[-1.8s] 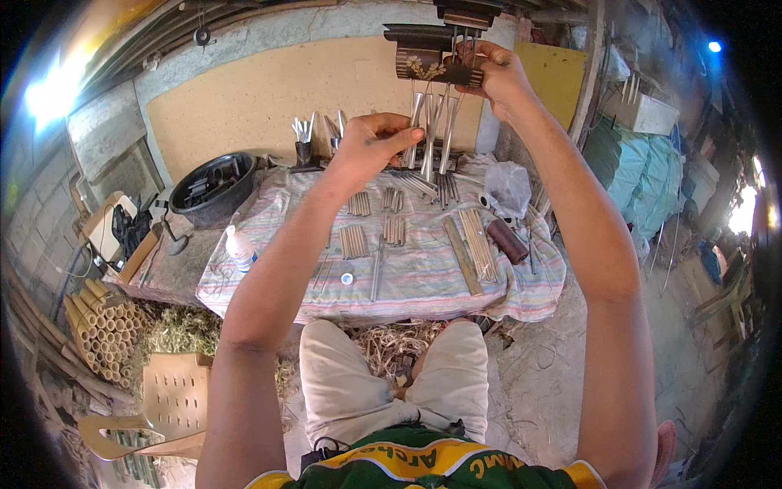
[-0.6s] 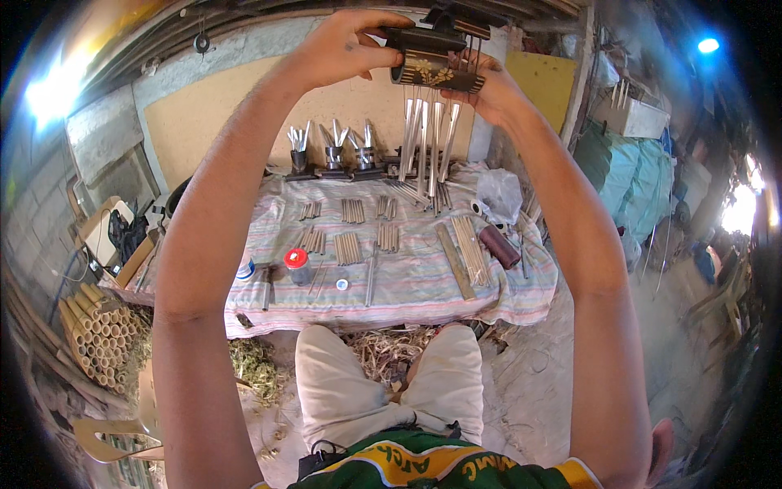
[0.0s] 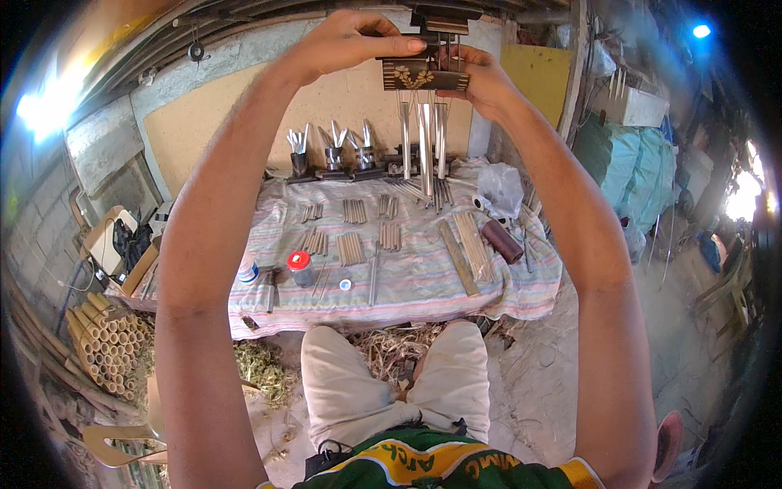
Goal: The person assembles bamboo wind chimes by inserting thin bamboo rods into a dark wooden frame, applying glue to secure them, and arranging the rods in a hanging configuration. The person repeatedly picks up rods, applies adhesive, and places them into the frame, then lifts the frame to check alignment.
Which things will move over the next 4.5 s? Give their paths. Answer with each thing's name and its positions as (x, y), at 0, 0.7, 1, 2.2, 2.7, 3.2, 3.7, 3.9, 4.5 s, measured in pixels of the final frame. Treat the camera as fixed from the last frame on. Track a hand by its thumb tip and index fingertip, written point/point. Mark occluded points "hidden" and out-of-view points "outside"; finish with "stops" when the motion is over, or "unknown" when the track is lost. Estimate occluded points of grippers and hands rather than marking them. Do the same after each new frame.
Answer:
bamboo wind chime with metal tubes: (425, 88) (399, 95) (364, 84) (299, 84) (293, 89) (318, 96) (344, 99) stops
left hand: (416, 53)/(397, 44) (412, 62)/(388, 49) (390, 55)/(372, 46) (325, 49)/(296, 41) (319, 54)/(300, 43) (325, 63)/(301, 59) (345, 64)/(325, 63) stops
right hand: (444, 60)/(435, 56) (450, 82)/(442, 85) (445, 221)/(435, 219) (446, 369)/(425, 369) stops

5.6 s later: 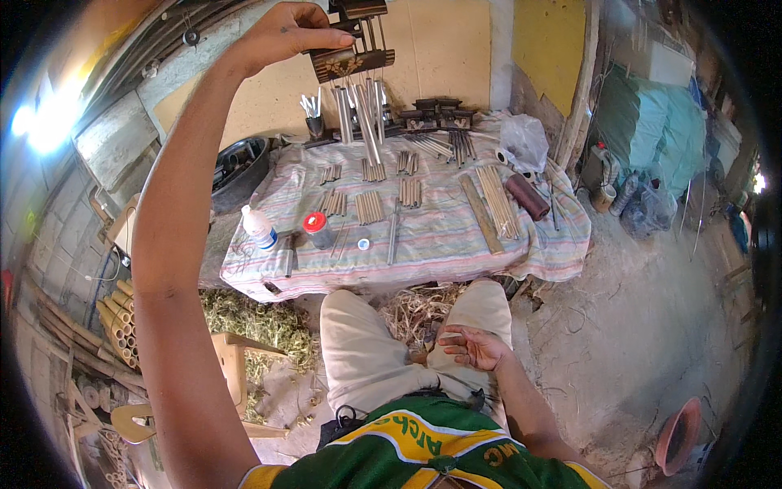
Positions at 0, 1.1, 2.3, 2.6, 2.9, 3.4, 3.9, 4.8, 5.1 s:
bamboo wind chime with metal tubes: (354, 76) (372, 146) (285, 167) stops
left hand: (348, 40)/(325, 38) (351, 127)/(349, 111) (273, 159)/(274, 153) (276, 158)/(276, 157) (224, 170)/(224, 167) (208, 199)/(198, 195) (200, 205)/(196, 204) (214, 203)/(213, 203) (208, 193)/(208, 194)
right hand: (467, 329)/(447, 329) (389, 146)/(392, 137) (450, 254)/(453, 250) (448, 251)/(454, 249) (454, 252)/(459, 249) (455, 251)/(457, 243) (450, 249)/(450, 241) (456, 249)/(460, 244) (456, 249)/(459, 244)

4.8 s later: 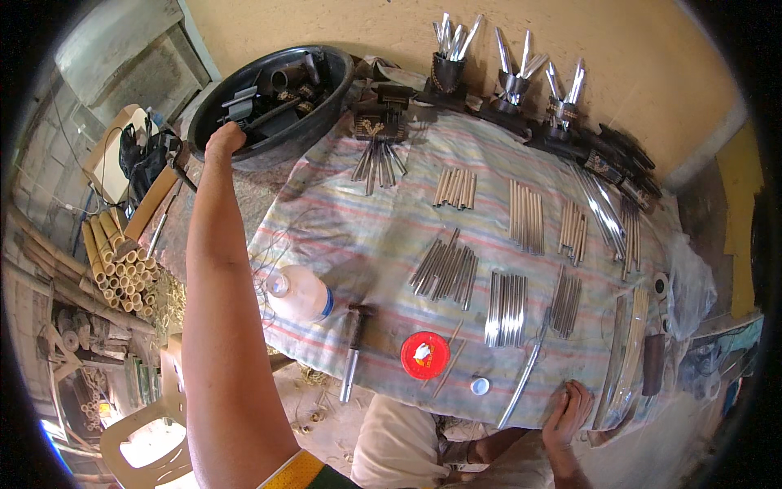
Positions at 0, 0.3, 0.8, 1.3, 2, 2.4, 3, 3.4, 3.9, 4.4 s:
dark bamboo chime frame: (242, 108) (242, 106) (221, 101) (320, 136) (367, 221) stops
left hand: (236, 137)/(236, 134) (226, 126)/(226, 126) (212, 84)/(208, 77) (304, 103)/(307, 81) (333, 181)/(337, 163) (245, 219)/(245, 217) (247, 236)/(249, 235) (222, 166)/(219, 168) (239, 130)/(242, 122) (218, 107)/(220, 100)
right hand: (565, 397)/(570, 387) (565, 398)/(570, 388) (565, 395)/(570, 385) (566, 393)/(570, 383) (567, 390)/(571, 379) (573, 385)/(579, 372) (401, 293)/(395, 273) (406, 307)/(392, 275) stops

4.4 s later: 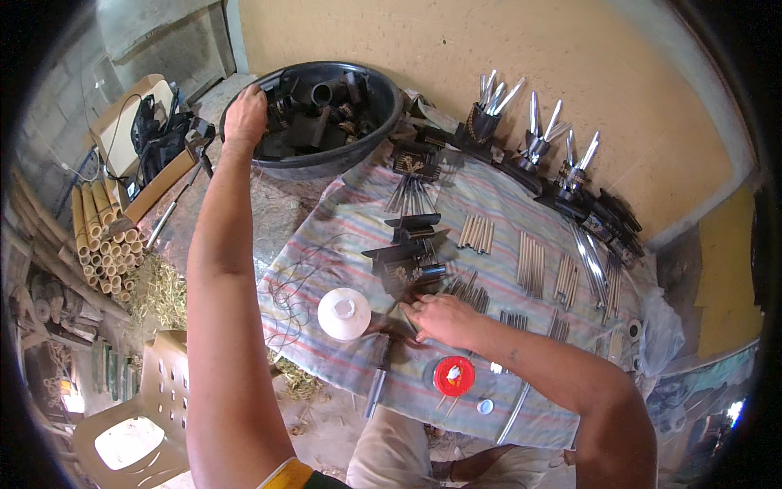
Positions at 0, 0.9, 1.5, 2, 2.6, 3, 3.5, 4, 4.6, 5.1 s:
dark bamboo chime frame: (276, 104) (270, 57) (619, 349) (614, 421) (573, 474) outside outside (557, 411) (542, 418) (546, 421)
left hand: (259, 103)/(261, 97) outside (694, 332)/(704, 313) (563, 460)/(570, 442) outside/(537, 484) outside outside (454, 478)/(457, 467) (500, 403)/(508, 384) (494, 402)/(500, 383)
right hand: (420, 338)/(405, 304) (436, 307)/(429, 297) (616, 363)/(616, 317) (627, 433)/(612, 414) outside/(573, 475) outside outside (538, 433)/(544, 420) (525, 441)/(540, 429) (525, 445)/(537, 433)

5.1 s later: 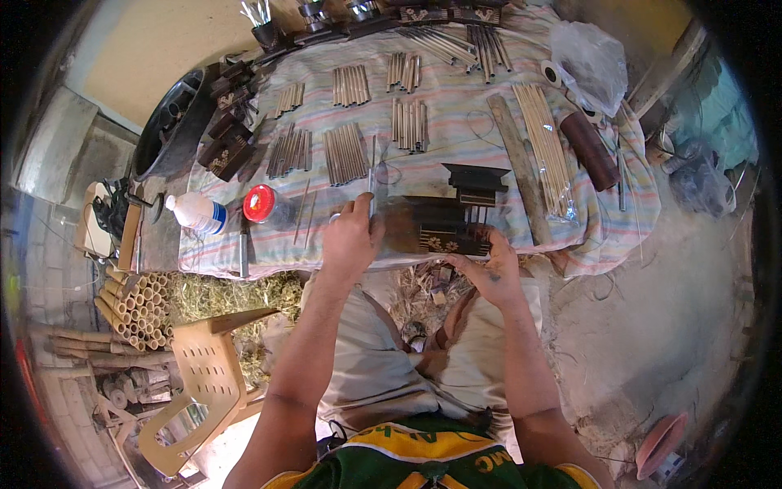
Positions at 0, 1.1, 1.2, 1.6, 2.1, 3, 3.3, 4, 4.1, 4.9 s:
knife with metal tube handle: (371, 181) (371, 181) (371, 181) (371, 181) (371, 181) (426, 263) (507, 260) (510, 255) (511, 254) (515, 250)
thin black thread: hidden (476, 114) (448, 62) hidden hidden (570, 270) (544, 239) (539, 242) (539, 242) (535, 233)
left hand: (378, 221)/(367, 198) (478, 117)/(473, 108) (444, 73)/(437, 67) (394, 333)/(387, 315) (358, 253)/(354, 239) (418, 290)/(416, 268) (495, 290)/(490, 284) (509, 264)/(503, 265) (510, 262)/(504, 263) (509, 263)/(503, 257)
right hand: (452, 259)/(466, 239) (445, 265)/(463, 235) (463, 265)/(478, 234) (419, 349)/(439, 277) (496, 370)/(500, 362) (586, 265)/(581, 263) (550, 244)/(545, 244) (549, 247)/(543, 246) (549, 248)/(544, 246) (539, 235)/(540, 234)

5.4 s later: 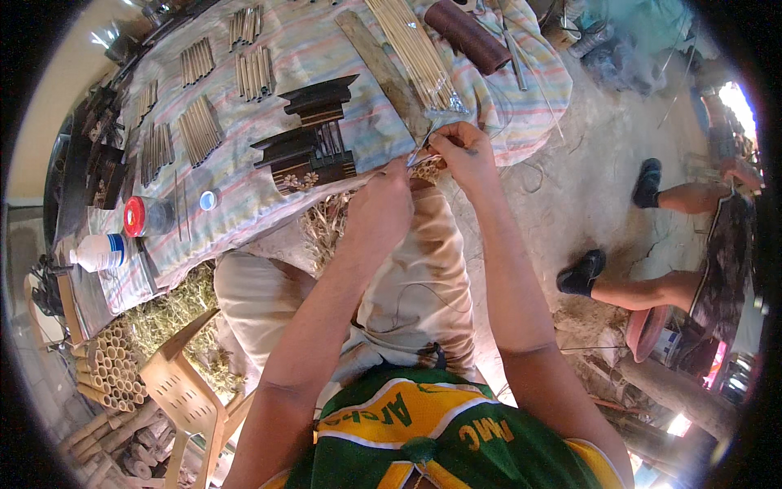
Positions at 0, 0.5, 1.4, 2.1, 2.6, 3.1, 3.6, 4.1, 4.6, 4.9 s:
dark bamboo chime frame: (309, 139) (309, 139) (309, 139) (311, 143) (270, 187) (271, 182) (276, 180) (271, 180) (275, 177) (277, 176)
knife with metal tube handle: (412, 159) (410, 160) (340, 64) stops
thin black thread: (428, 138) (445, 137) (398, 197) (313, 216) (259, 230) (272, 210) (266, 190) hidden hidden hidden
thin bamboo stick: (177, 208) (177, 208) (177, 208) (177, 208) (177, 208) (177, 208) (177, 208) (177, 208) (177, 208) (168, 239)
left hand: (398, 185)/(394, 172) (409, 176)/(402, 175) (378, 216)/(378, 192) (266, 439)/(276, 442) (253, 241)/(253, 226) (267, 219)/(267, 205) (255, 207)/(258, 191) (182, 207)/(181, 201) (188, 226)/(189, 221) (177, 247)/(167, 235)
right hand: (433, 138)/(434, 139) (452, 134)/(452, 137) (420, 198)/(419, 196) (337, 182)/(340, 149) (306, 192)/(311, 158) (292, 190)/(306, 137) (291, 197)/(312, 141) (282, 197)/(308, 140) stops

